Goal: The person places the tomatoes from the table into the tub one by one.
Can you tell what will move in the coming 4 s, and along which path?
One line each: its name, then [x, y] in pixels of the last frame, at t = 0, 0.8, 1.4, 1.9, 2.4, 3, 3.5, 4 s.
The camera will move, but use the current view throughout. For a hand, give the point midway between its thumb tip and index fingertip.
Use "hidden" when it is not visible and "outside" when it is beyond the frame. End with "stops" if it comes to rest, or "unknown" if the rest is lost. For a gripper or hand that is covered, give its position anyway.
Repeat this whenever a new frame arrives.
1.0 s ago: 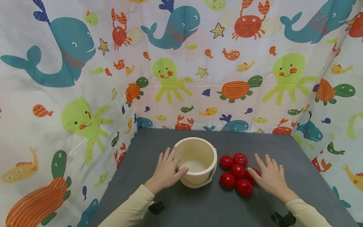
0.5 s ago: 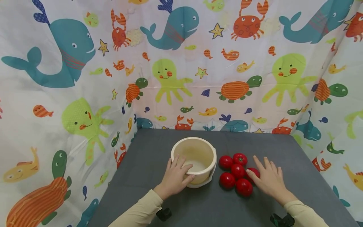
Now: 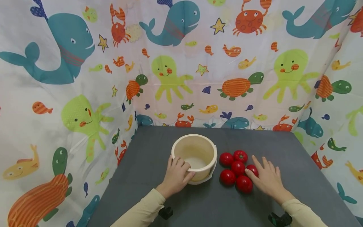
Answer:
red tomato: [252, 172] [252, 172] [253, 171] [253, 172] [255, 171] [248, 143] [218, 136] [195, 145]
right hand: [249, 164] [258, 155] [255, 161] [253, 164] [255, 163] [248, 136] [218, 130] [195, 139]

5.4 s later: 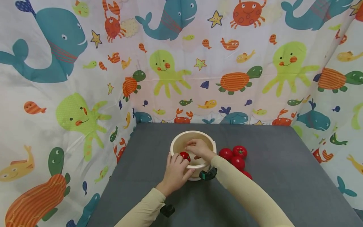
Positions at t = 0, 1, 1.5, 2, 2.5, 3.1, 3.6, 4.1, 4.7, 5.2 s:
red tomato: [247, 175] [247, 175] [247, 175] [247, 175] [247, 175] [245, 180] [244, 180] [244, 180] [245, 179] [256, 174]
right hand: [187, 146] [202, 132] [242, 125] [266, 140] [259, 158] [246, 168] [243, 171] [242, 171] [245, 171] [257, 165]

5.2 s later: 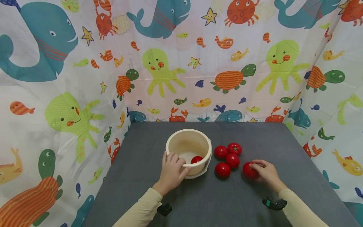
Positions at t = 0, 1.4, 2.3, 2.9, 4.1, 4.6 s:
red tomato: [251, 170] [221, 119] [189, 134] [183, 147] [188, 162] [188, 162]
right hand: [251, 162] [222, 112] [189, 127] [183, 140] [183, 143] [183, 143]

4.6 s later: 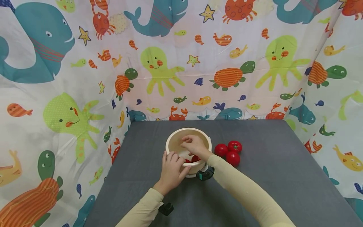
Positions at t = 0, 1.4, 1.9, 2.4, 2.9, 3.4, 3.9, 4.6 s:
right hand: [183, 142] [255, 128] [258, 140] [250, 149] [241, 151] [236, 153] stops

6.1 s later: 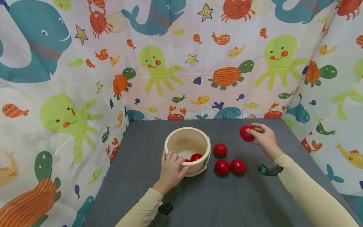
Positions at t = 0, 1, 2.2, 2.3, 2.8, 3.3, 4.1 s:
red tomato: [247, 133] [205, 130] [185, 145] [185, 146] [183, 150] [185, 151] [189, 151]
right hand: [250, 126] [207, 124] [185, 139] [185, 140] [182, 144] [183, 141] [213, 128]

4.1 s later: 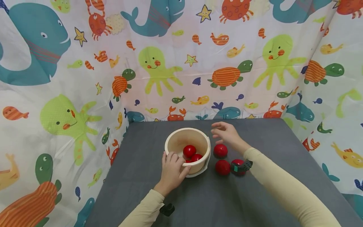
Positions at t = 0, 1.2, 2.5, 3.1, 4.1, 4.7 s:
red tomato with green stem: [238, 167] [238, 167] [237, 166] [237, 166] [247, 150] [241, 128]
right hand: [213, 128] [252, 152] [239, 159] [239, 159] [250, 143] [243, 121]

